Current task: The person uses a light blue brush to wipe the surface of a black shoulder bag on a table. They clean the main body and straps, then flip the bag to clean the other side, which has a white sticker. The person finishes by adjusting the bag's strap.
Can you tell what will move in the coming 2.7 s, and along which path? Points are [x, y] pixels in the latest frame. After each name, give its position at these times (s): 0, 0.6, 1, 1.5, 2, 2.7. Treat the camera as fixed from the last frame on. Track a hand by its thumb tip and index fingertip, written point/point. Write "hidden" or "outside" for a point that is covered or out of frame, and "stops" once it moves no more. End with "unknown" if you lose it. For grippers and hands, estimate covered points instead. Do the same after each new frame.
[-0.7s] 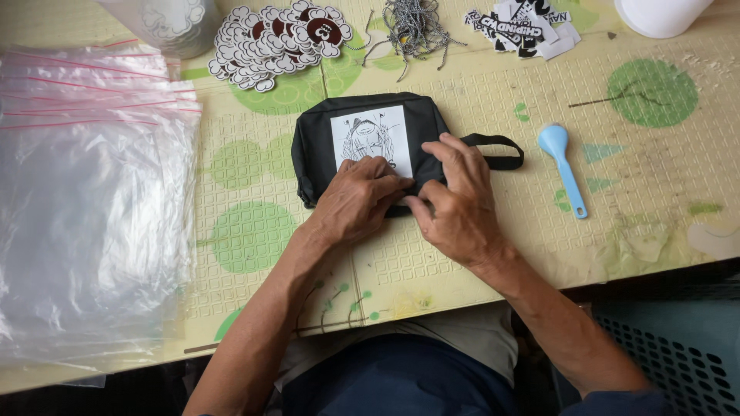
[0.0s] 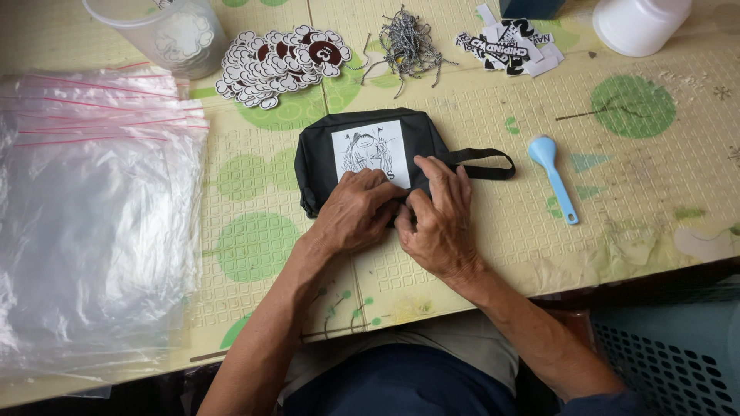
black bag with white sticker and strap: [372, 164] [362, 166] [353, 168] stops
left hand: [394, 206]/[398, 201] [382, 206]/[378, 212] [389, 209]/[387, 205] [400, 196]/[402, 192] [409, 204]/[404, 189] [413, 167]/[399, 170]
right hand: [406, 208]/[414, 210] [439, 203]/[446, 204] [458, 162]/[461, 169] [422, 208]/[430, 196] [421, 205]/[422, 194] [408, 55]/[406, 55]

